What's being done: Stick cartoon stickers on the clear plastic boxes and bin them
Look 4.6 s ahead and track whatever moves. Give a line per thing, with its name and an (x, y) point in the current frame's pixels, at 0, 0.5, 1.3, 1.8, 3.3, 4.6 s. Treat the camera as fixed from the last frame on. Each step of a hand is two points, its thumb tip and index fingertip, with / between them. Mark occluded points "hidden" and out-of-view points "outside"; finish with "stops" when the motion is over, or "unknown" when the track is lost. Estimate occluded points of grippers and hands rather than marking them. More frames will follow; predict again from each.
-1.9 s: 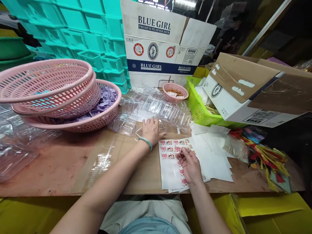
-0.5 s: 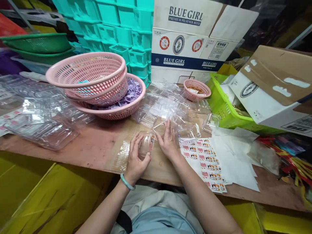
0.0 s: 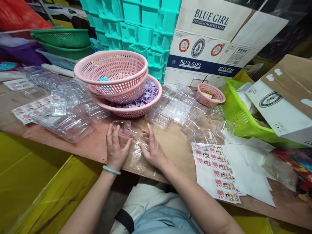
clear plastic box: hidden (162, 129) (159, 152) (173, 158) (181, 165) (180, 164)
left hand: (132, 139)/(120, 125) (153, 147)/(158, 137) (159, 148)/(159, 150) (163, 158)/(161, 160) (175, 176)/(178, 154) (175, 176)/(179, 154)
right hand: (143, 144)/(152, 125) (173, 129)/(182, 111) (168, 148)/(183, 121) (175, 165)/(186, 141) (188, 163)/(187, 164) (185, 162)/(185, 163)

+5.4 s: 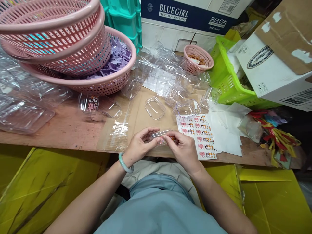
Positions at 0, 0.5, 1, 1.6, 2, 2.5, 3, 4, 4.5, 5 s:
clear plastic box: (160, 137) (162, 137) (140, 132) (123, 119) stops
clear plastic box: (155, 108) (155, 108) (155, 108) (155, 108) (155, 108) (155, 108) (155, 108) (155, 108) (169, 137) (170, 136)
cartoon sticker sheet: (196, 136) (196, 136) (196, 136) (200, 138) (205, 138) (204, 142) (201, 144) (202, 140) stops
left hand: (162, 139)/(160, 131) (162, 139)/(159, 131) (139, 138)/(139, 127) (180, 144)/(177, 139) (193, 141)/(184, 140) (195, 139)/(189, 144) (193, 140)/(187, 141) (174, 124)/(170, 119) (163, 142)/(167, 129) (168, 144)/(170, 126)
right hand: (164, 137)/(163, 139) (170, 137)/(177, 126) (160, 136)/(156, 128) (186, 161)/(188, 145) (192, 160)/(187, 152) (188, 141)/(185, 135) (196, 136)/(194, 134) (191, 130)/(188, 131) (194, 134)/(191, 136) (180, 136)/(178, 137)

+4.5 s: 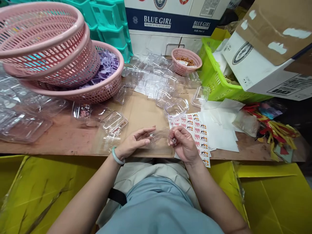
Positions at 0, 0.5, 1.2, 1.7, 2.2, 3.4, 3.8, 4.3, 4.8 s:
left hand: (149, 142)/(154, 130) (155, 144)/(157, 127) (153, 146)/(158, 127) (154, 144)/(158, 127) (157, 136)/(156, 129) (157, 135)/(155, 129) (157, 137)/(155, 130) (155, 136)/(154, 130) (153, 136)/(153, 130)
right hand: (176, 132)/(175, 134) (164, 135)/(164, 137) (160, 134)/(162, 138) (158, 133)/(161, 137) (159, 134)/(158, 137) (166, 132)/(166, 131) (168, 135)/(162, 131) (170, 133)/(173, 127) (172, 128)/(164, 127)

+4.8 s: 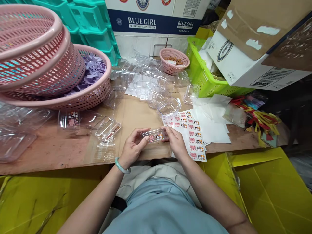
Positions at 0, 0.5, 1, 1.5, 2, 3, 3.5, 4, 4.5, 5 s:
clear plastic box: (156, 136) (154, 135) (155, 136) (155, 139) stops
left hand: (149, 137)/(149, 131) (148, 138)/(146, 131) (153, 143)/(149, 134) (149, 135)/(149, 131) (151, 136)/(150, 131) (154, 147)/(149, 136) (157, 149)/(150, 135) (156, 148)/(150, 136) (156, 147)/(149, 136) (154, 146)/(148, 135)
right hand: (167, 127)/(159, 127) (170, 133)/(166, 129) (166, 143)/(166, 132) (167, 141)/(163, 137) (167, 139)/(162, 143) (166, 137)/(168, 144) (164, 137)/(168, 143) (161, 143)/(161, 148) (160, 136)/(166, 139) (155, 143)/(156, 146)

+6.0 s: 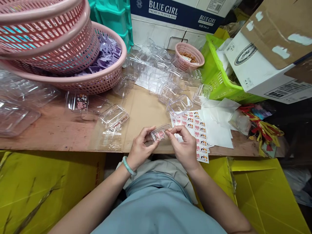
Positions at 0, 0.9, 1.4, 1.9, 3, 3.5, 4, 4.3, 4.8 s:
clear plastic box: (161, 134) (162, 134) (161, 135) (162, 136) (161, 136) (160, 136) (161, 136) (161, 137) (118, 138)
left hand: (159, 141)/(156, 129) (160, 143)/(156, 130) (163, 151)/(156, 130) (163, 151)/(156, 131) (159, 139)/(157, 131) (159, 140)/(157, 132) (159, 140)/(157, 133) (160, 142)/(158, 134) (120, 146)/(120, 133)
right hand: (168, 133)/(170, 136) (172, 129)/(178, 133) (169, 132)/(174, 136) (168, 132)/(173, 136) (169, 135)/(169, 138) (171, 132)/(172, 137) (175, 130)/(181, 125) (171, 131)/(168, 127) (143, 127)/(143, 114)

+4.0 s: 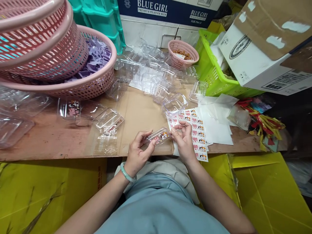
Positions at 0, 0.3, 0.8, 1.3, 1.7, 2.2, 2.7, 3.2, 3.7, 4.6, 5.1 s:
clear plastic box: (109, 122) (109, 122) (109, 122) (114, 116) stops
clear plastic box: (158, 136) (158, 138) (115, 142) (97, 132) (90, 131) stops
clear plastic box: hidden hidden hidden hidden (130, 95) (149, 128) (150, 125) stops
left hand: (155, 142)/(152, 134) (155, 144)/(153, 136) (114, 150)/(112, 137) (99, 131)/(83, 116) (124, 130)/(106, 111) (150, 128)/(145, 117) (180, 136)/(176, 133) (185, 133)/(182, 136) (187, 136)/(184, 135) (185, 130)/(184, 133) (185, 129)/(183, 134)
right hand: (170, 131)/(176, 125) (166, 132)/(164, 127) (136, 130)/(136, 116) (111, 104)/(118, 106) (124, 92)/(124, 99) (166, 135)/(164, 128) (191, 158)/(186, 146) (182, 135)/(180, 126) (182, 132)/(180, 127) (184, 131)/(182, 127) (185, 131)/(182, 126)

